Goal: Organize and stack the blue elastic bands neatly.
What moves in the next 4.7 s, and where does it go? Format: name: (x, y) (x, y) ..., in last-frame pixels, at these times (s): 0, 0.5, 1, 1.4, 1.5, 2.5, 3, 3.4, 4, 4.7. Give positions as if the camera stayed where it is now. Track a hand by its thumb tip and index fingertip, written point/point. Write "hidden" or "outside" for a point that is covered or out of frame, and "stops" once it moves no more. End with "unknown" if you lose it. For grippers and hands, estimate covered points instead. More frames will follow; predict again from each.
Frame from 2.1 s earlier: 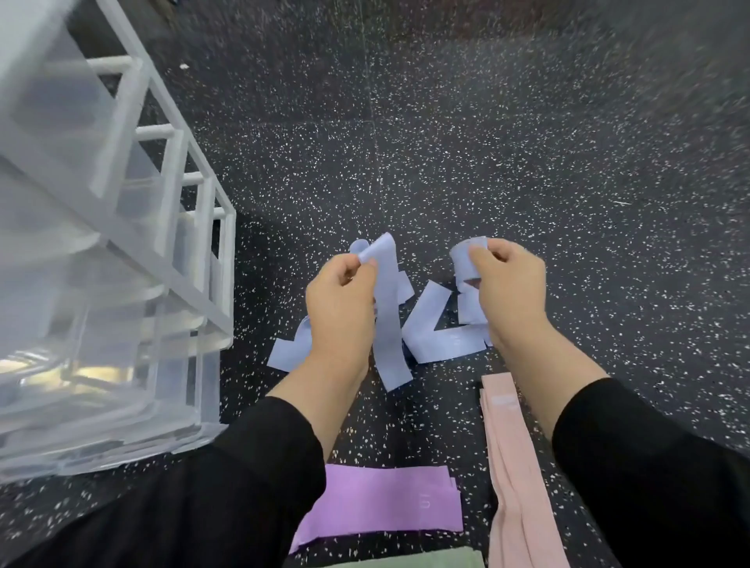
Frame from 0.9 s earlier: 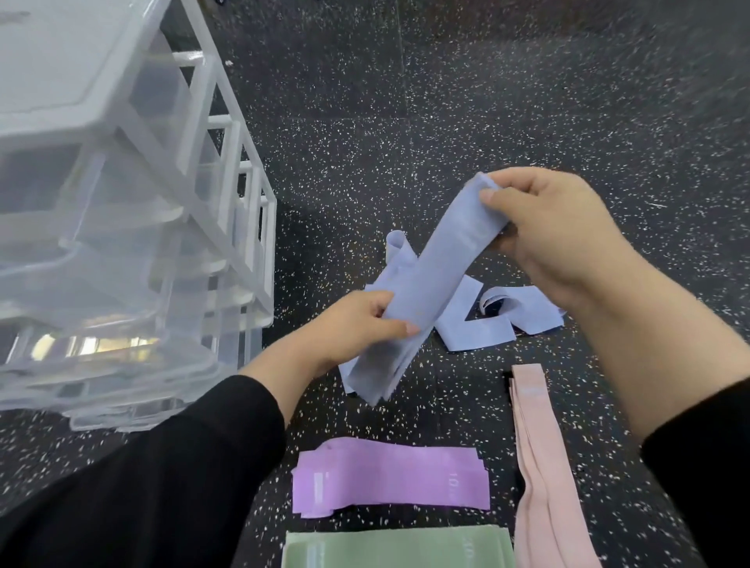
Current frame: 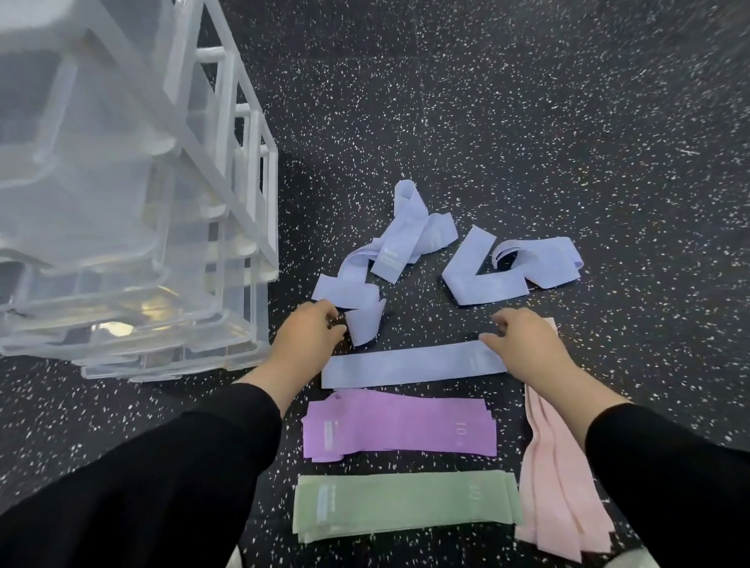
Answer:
blue elastic band: (355, 302) (352, 284) (394, 271) (389, 240) (393, 240) (425, 273) (414, 358) (426, 358) stops
blue elastic band: (466, 281) (466, 281) (466, 281) (466, 281) (466, 281) (466, 281) (466, 281) (466, 281) (466, 281) (429, 248)
left hand: (341, 326)/(334, 313) (373, 318)/(367, 322) (404, 278)/(401, 286) (405, 272)/(403, 286) (395, 268)/(401, 287) (375, 309)/(372, 313) (340, 353)/(342, 346) (364, 327)/(356, 322) (397, 312)/(394, 313) (427, 275)/(410, 273)
right hand: (485, 335)/(496, 322) (414, 320)/(420, 303) (419, 274)/(414, 273) (429, 239)/(418, 249) (418, 232)/(424, 254) (518, 224)/(497, 206) (499, 348)/(501, 344) (500, 307)/(508, 300) (511, 288)/(514, 292) (459, 195)/(451, 203)

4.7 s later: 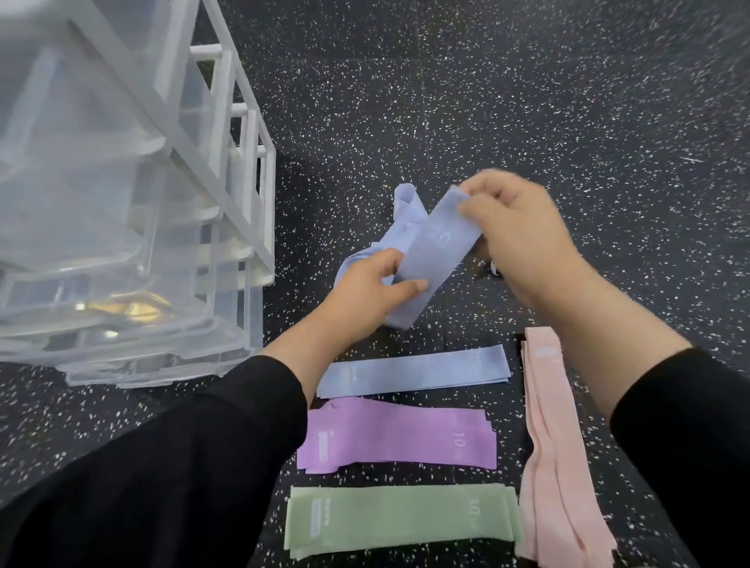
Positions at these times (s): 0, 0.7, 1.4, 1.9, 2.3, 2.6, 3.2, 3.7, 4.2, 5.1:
blue elastic band: (430, 255) (413, 370) (426, 372) (426, 372) (426, 372) (426, 372) (426, 372) (426, 372) hidden hidden
blue elastic band: (546, 265) (546, 265) (546, 265) (476, 267) (423, 272) (419, 248) (415, 326) (414, 366) (406, 369) (406, 369)
blue elastic band: (404, 232) (404, 232) (404, 232) (404, 232) (404, 232) (404, 232) (404, 232) (404, 232) (404, 232) (390, 237)
left hand: (427, 282)/(410, 280) (333, 371)/(347, 363) (421, 313)/(411, 327) (421, 288)/(410, 262) (397, 234)/(408, 260) (423, 284)/(420, 280) (363, 365)/(354, 359) (336, 375)/(330, 367) (336, 317)/(330, 318) (345, 301)/(346, 306)
right hand: (463, 201)/(454, 209) (511, 353)/(506, 353) (521, 288)/(508, 275) (477, 248)/(468, 227) (426, 221)/(426, 213) (441, 181)/(441, 168) (512, 275)/(504, 275) (510, 358)/(513, 361) (428, 303)/(422, 283) (390, 256)/(385, 255)

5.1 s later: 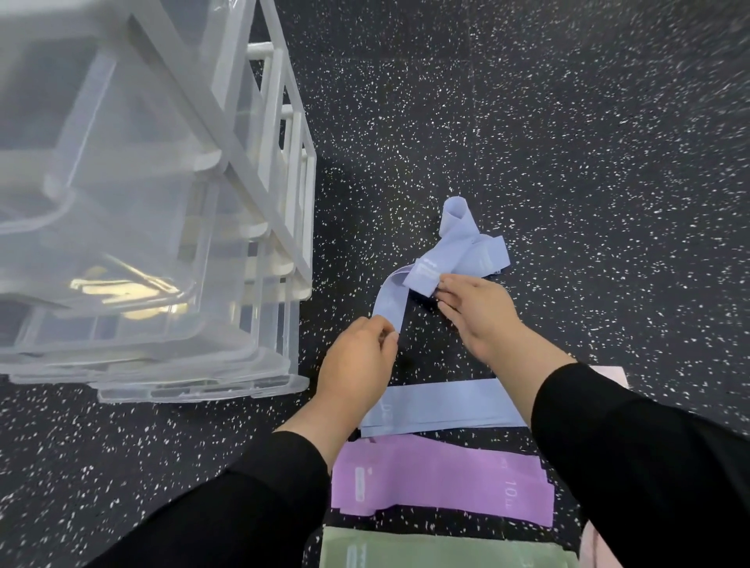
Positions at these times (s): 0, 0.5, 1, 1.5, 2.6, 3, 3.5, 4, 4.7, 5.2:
blue elastic band: (443, 259) (421, 316) (480, 318) (482, 318) (469, 406) stops
blue elastic band: (396, 283) (396, 283) (396, 283) (396, 283) (396, 283) (396, 283) (432, 282) (465, 320) (534, 312) (477, 403)
left hand: (391, 328)/(391, 332) (419, 337)/(425, 326) (457, 343)/(473, 334) (431, 361)/(430, 358) (383, 354)/(379, 347) (393, 339)/(389, 329) (415, 331)/(411, 315) (438, 326)/(433, 340) (443, 351)/(443, 331) (387, 395)/(399, 389)
right hand: (442, 279)/(436, 278) (450, 304)/(442, 312) (480, 315)/(467, 321) (558, 265)/(546, 268) (516, 345)/(519, 331) (502, 307)/(508, 291) (501, 306)/(498, 300) (483, 287)/(484, 323) (599, 246)/(599, 241) (577, 379)/(580, 383)

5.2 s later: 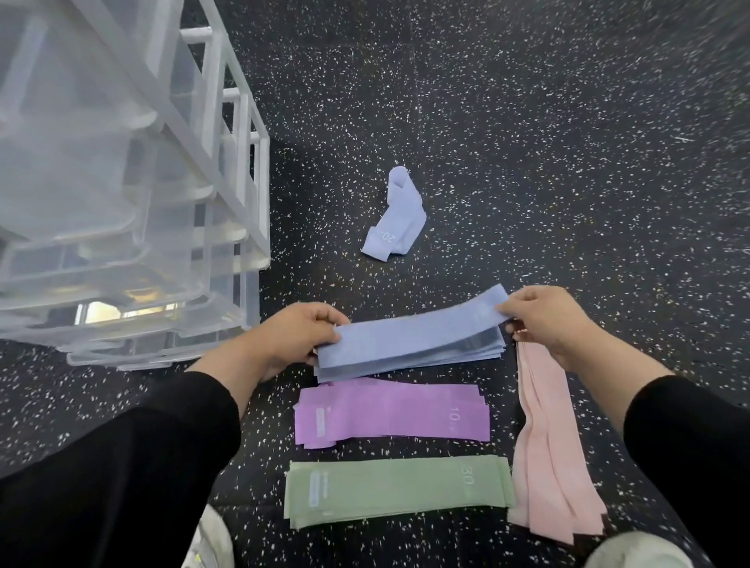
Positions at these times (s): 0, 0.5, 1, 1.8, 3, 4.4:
blue elastic band: (412, 334) (408, 345) (397, 346) (397, 346) (397, 346) hidden
blue elastic band: (401, 217) (401, 217) (401, 217) (380, 245) (418, 222) (411, 345)
left hand: (337, 337)/(348, 332) (334, 336)/(325, 324) (335, 280)/(332, 284) (352, 269)/(346, 241) (396, 222)/(413, 207) (339, 335)/(338, 318)
right hand: (502, 312)/(504, 313) (491, 317)/(506, 311) (392, 277)/(381, 263) (381, 258)/(372, 258) (443, 172)/(433, 133) (481, 328)/(499, 315)

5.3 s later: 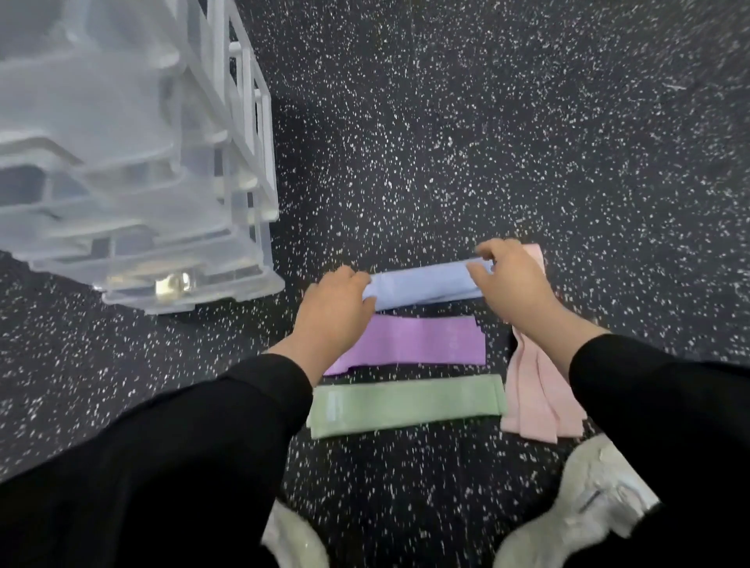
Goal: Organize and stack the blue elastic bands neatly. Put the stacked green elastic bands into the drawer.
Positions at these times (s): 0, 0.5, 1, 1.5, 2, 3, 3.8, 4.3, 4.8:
stack of green elastic bands: (407, 404) (407, 404) (392, 400) (394, 397) (405, 398) (396, 395) (339, 173) outside outside
left hand: (370, 294)/(364, 278) (350, 419)/(345, 407) (297, 444)/(290, 423) (325, 423)/(323, 411) (361, 412)/(355, 400) (359, 405)/(352, 394) unknown
right hand: (472, 260)/(478, 247) (459, 395)/(462, 386) (428, 420)/(437, 393) (431, 406)/(427, 387) (422, 412)/(415, 376) (416, 424)/(406, 402) unknown

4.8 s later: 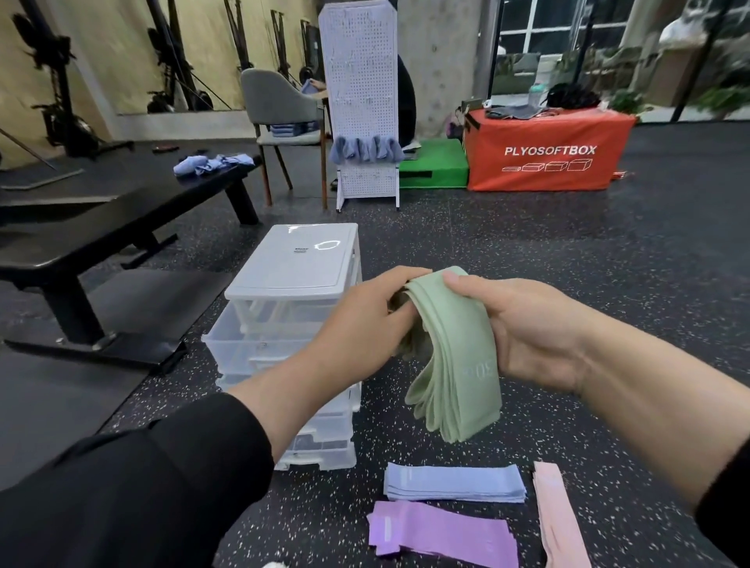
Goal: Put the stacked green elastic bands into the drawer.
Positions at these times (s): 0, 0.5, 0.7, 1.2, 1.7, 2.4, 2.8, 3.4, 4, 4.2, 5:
stack of green elastic bands: (451, 340) (438, 324) (431, 316) (422, 345) (360, 329) (332, 295) (295, 300) (274, 335) (277, 340) (280, 340) (274, 320)
clear plastic drawer: (267, 336) (267, 336) (267, 336) (267, 336) (267, 336) (287, 341) (293, 346) (290, 352) (290, 351) (289, 350) (292, 332)
left hand: (418, 297)/(439, 279) (404, 280)/(407, 281) (395, 271)/(399, 276) (406, 296)/(411, 300) (343, 289)/(339, 286) (232, 356)/(230, 340) (246, 350)/(248, 349) (240, 353)/(237, 346) (240, 350)/(238, 348) (240, 349)/(239, 348) (238, 350)/(241, 334)
right hand: (442, 281)/(421, 306) (422, 285)/(444, 280) (420, 298)/(415, 298) (396, 350)/(403, 326) (348, 333)/(350, 331) (321, 298)/(321, 296) (286, 302)/(288, 296) (269, 339)/(266, 333) (277, 342)/(266, 342) (281, 340)/(277, 337) (300, 348)/(304, 350)

